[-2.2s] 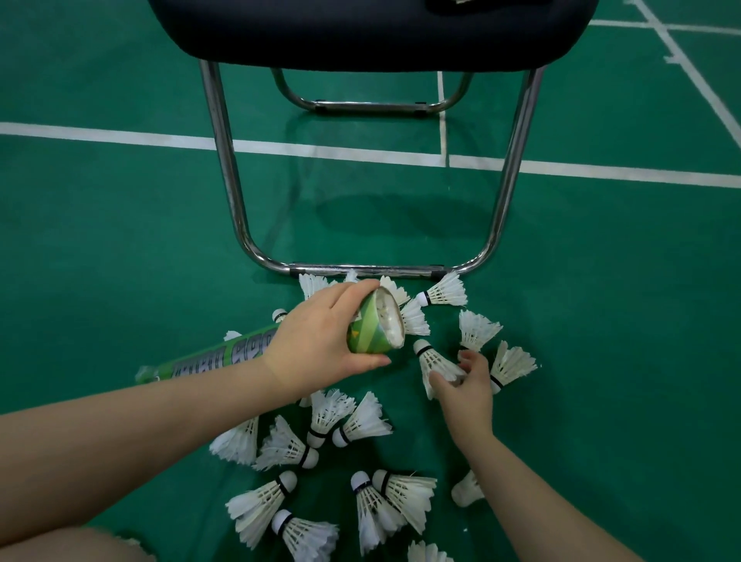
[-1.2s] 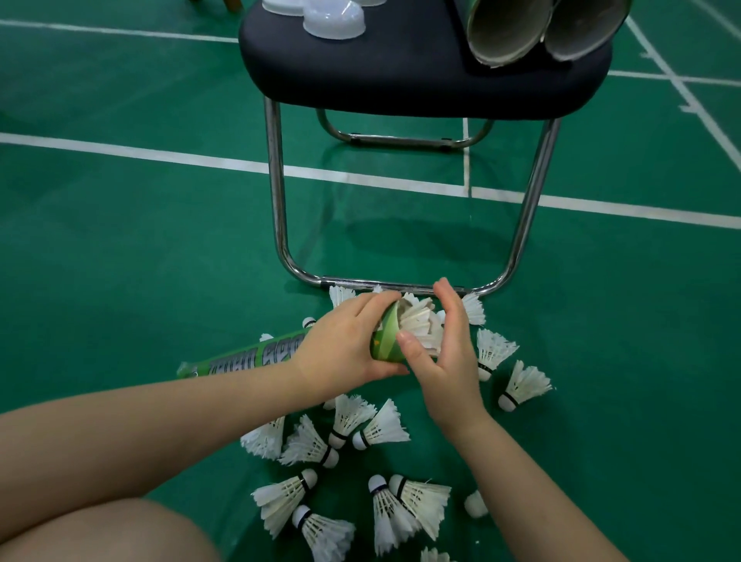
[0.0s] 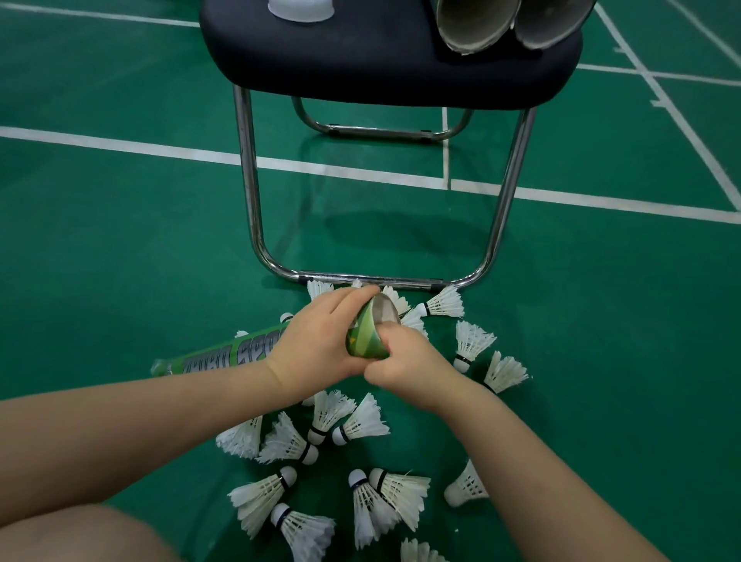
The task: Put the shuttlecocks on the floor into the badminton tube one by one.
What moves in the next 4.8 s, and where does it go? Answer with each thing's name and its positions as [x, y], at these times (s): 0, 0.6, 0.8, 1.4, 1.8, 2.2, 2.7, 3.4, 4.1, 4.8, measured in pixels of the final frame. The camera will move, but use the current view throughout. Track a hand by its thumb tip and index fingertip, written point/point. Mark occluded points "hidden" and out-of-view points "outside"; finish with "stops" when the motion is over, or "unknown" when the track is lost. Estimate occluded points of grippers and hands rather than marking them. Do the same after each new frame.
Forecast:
light green shuttlecock tube: [284, 345] [278, 337] [249, 346] [252, 347] [247, 347] [258, 352] [254, 342] [248, 319] [270, 299] [293, 315]
white feather shuttlecock: [362, 422] [362, 422] [362, 422] [364, 418] [386, 386] [408, 308] [339, 309] hidden hidden hidden
left hand: [374, 362]/[373, 291] [375, 351]/[363, 266] [351, 364]/[345, 281] [357, 372]/[355, 292] [355, 370]/[352, 289] [362, 376]/[358, 286] [341, 346]/[327, 263] [289, 316]/[282, 235] [334, 317]/[303, 218] [375, 334]/[360, 248]
right hand: [370, 371]/[366, 364] [398, 324]/[398, 303] [363, 388]/[373, 346] [372, 428]/[371, 382] [385, 395]/[392, 363] [410, 307]/[423, 274] [312, 323]/[335, 256] [221, 345]/[270, 339] [314, 362]/[330, 344] [325, 393]/[332, 396]

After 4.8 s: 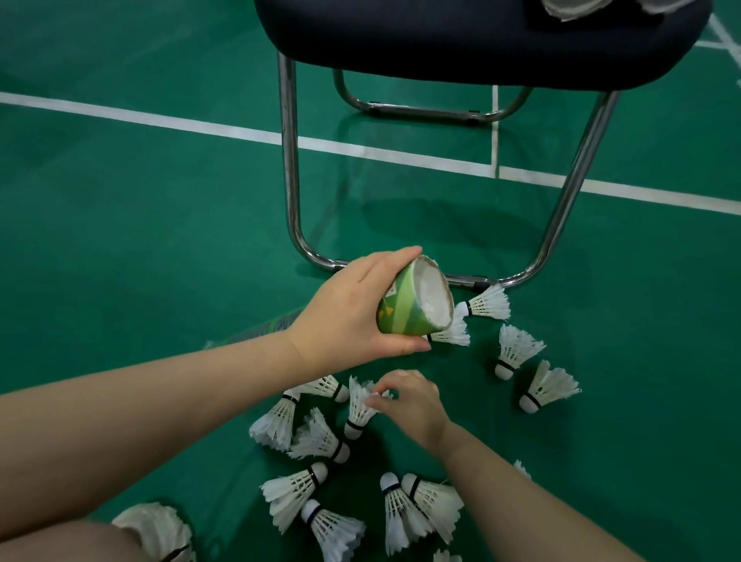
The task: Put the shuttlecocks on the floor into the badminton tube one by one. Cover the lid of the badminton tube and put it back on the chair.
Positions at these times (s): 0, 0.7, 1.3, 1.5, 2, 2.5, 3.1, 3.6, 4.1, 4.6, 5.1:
light green shuttlecock tube: [342, 319] [347, 314] [336, 316] [337, 315] [328, 308] [287, 279] [165, 83] outside [261, 33] [292, 71] [296, 112]
white feather shuttlecock: [362, 406] [495, 260] [393, 288] [389, 280] hidden hidden hidden hidden hidden hidden hidden
left hand: [432, 346]/[418, 248] [424, 336]/[400, 231] [385, 328]/[381, 230] [375, 321]/[377, 229] [368, 319]/[365, 228] [318, 278]/[296, 181] [250, 47]/outside outside outside outside outside
right hand: [362, 393]/[369, 396] [517, 256]/[518, 277] [341, 328]/[358, 294] [317, 341]/[343, 311] [293, 322]/[310, 266] [226, 292]/[288, 277] [82, 9]/outside outside outside outside outside

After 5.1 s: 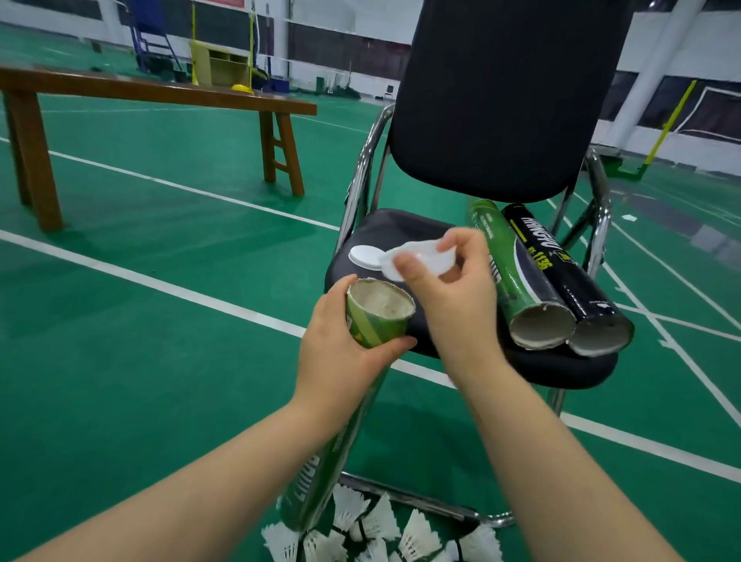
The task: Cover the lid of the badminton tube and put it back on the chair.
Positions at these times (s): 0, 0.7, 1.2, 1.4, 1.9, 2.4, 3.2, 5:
light green shuttlecock tube: [347, 394] [399, 465] outside outside outside outside [418, 345] [467, 259]
deep translucent white tube lid: [419, 260] [485, 365] [509, 492] [509, 514] [519, 538] [542, 547] [585, 376] [472, 315]
left hand: [416, 341]/[365, 274] [503, 433]/[474, 330] outside/[502, 463] outside/[500, 454] outside/[519, 488] outside/[635, 557] [435, 378]/[344, 283] [508, 270]/[483, 272]
right hand: [389, 256]/[429, 247] [457, 433]/[464, 293] outside/[419, 434] outside/[421, 454] outside/[460, 452] outside/[518, 423] [534, 408]/[604, 354] [462, 295]/[505, 272]

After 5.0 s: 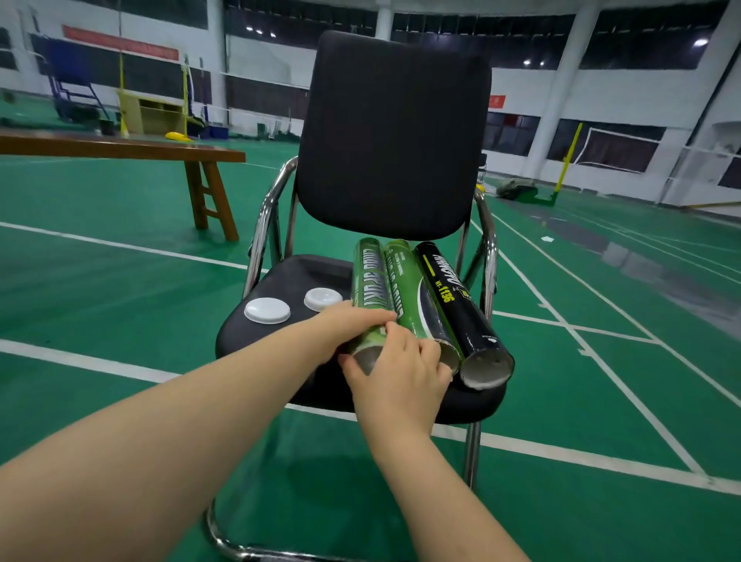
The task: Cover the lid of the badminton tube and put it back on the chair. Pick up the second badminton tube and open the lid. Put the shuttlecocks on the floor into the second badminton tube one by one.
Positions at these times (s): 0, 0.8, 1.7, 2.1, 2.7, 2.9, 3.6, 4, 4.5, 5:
green shuttlecock tube with dark swoosh: [415, 301] [411, 302] [423, 287] [356, 322] outside outside outside outside outside outside
deep translucent white tube lid: [370, 359] [373, 370] [380, 368] [383, 360] [388, 347] stops
left hand: [394, 313]/[379, 315] [396, 331]/[385, 296] [399, 344]/[406, 269] [430, 385]/[441, 270] outside/[63, 532] outside outside outside outside outside
right hand: [344, 345]/[388, 316] [379, 371]/[405, 313] [421, 366]/[434, 314] [377, 396]/[438, 301] outside/[14, 557] outside outside outside outside outside

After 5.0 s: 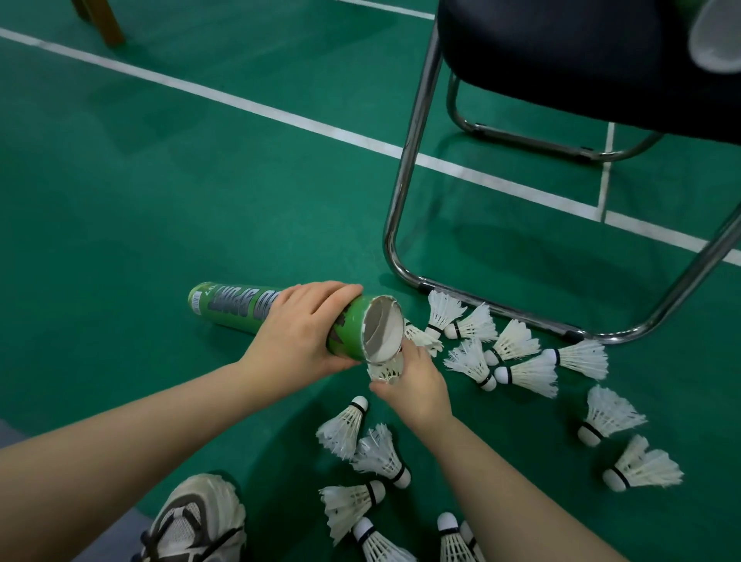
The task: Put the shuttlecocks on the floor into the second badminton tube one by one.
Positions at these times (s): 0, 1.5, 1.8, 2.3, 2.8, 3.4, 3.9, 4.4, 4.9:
green shuttlecock tube with dark swoosh: [295, 315] [256, 338] [250, 330] [213, 348] [215, 341] [228, 336] [239, 334] [249, 330] [257, 325]
white feather shuttlecock: [343, 429] [343, 429] [343, 429] [343, 429] [339, 439] [395, 309] [332, 334] hidden hidden
left hand: [364, 354]/[358, 286] [323, 367]/[317, 293] [326, 359]/[309, 278] [289, 378]/[276, 305] [292, 370]/[281, 298] [310, 361]/[296, 291] [323, 358]/[308, 288] [319, 356]/[318, 289] [339, 350]/[323, 282]
right hand: [371, 378]/[395, 335] [278, 377]/[303, 373] [353, 356]/[374, 313] [343, 458]/[303, 411] [359, 420]/[340, 408] [413, 301]/[407, 283] [347, 307]/[360, 289] [305, 361]/[315, 363] [382, 316]/[388, 293]

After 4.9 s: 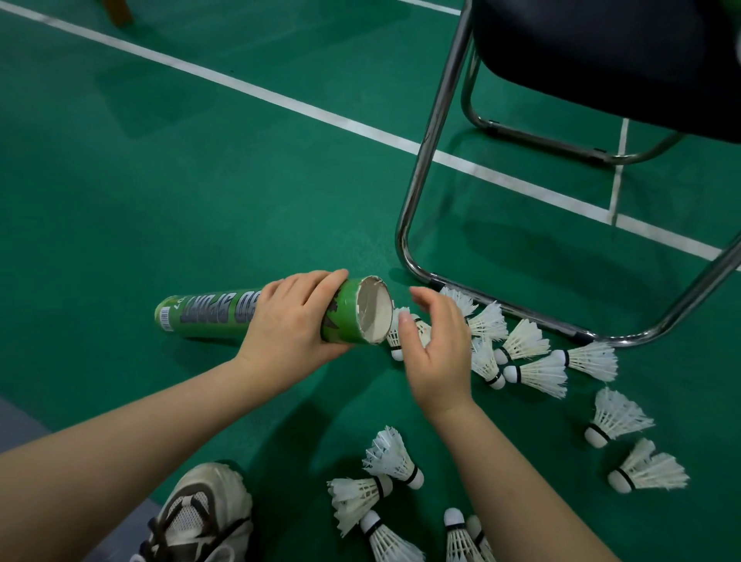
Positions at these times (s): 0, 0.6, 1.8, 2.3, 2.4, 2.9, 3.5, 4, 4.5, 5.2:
green shuttlecock tube with dark swoosh: [273, 314] [287, 295] [331, 307] [331, 309] [331, 306] [329, 304] [326, 304] [333, 312] [341, 317] [351, 310]
white feather shuttlecock: [397, 334] [396, 336] [444, 306] hidden hidden hidden hidden hidden hidden hidden
white feather shuttlecock: [459, 302] [459, 302] [459, 302] [459, 302] [459, 302] [454, 306] [504, 279] [454, 295] hidden hidden
left hand: [354, 342]/[341, 273] [368, 318]/[352, 257] [408, 330]/[405, 281] [397, 331]/[404, 282] [406, 331]/[404, 279] [407, 345]/[402, 272] [409, 339]/[400, 271] [426, 338]/[410, 274] [426, 345]/[420, 281] [432, 344]/[430, 273]
right hand: [402, 310]/[406, 287] [397, 312]/[398, 303] [410, 318]/[418, 341] [388, 336]/[389, 328] [401, 326]/[403, 317] [444, 307]/[461, 281] [509, 287]/[513, 291] [440, 323]/[428, 337] [425, 326]/[417, 330] [499, 320]/[508, 309]

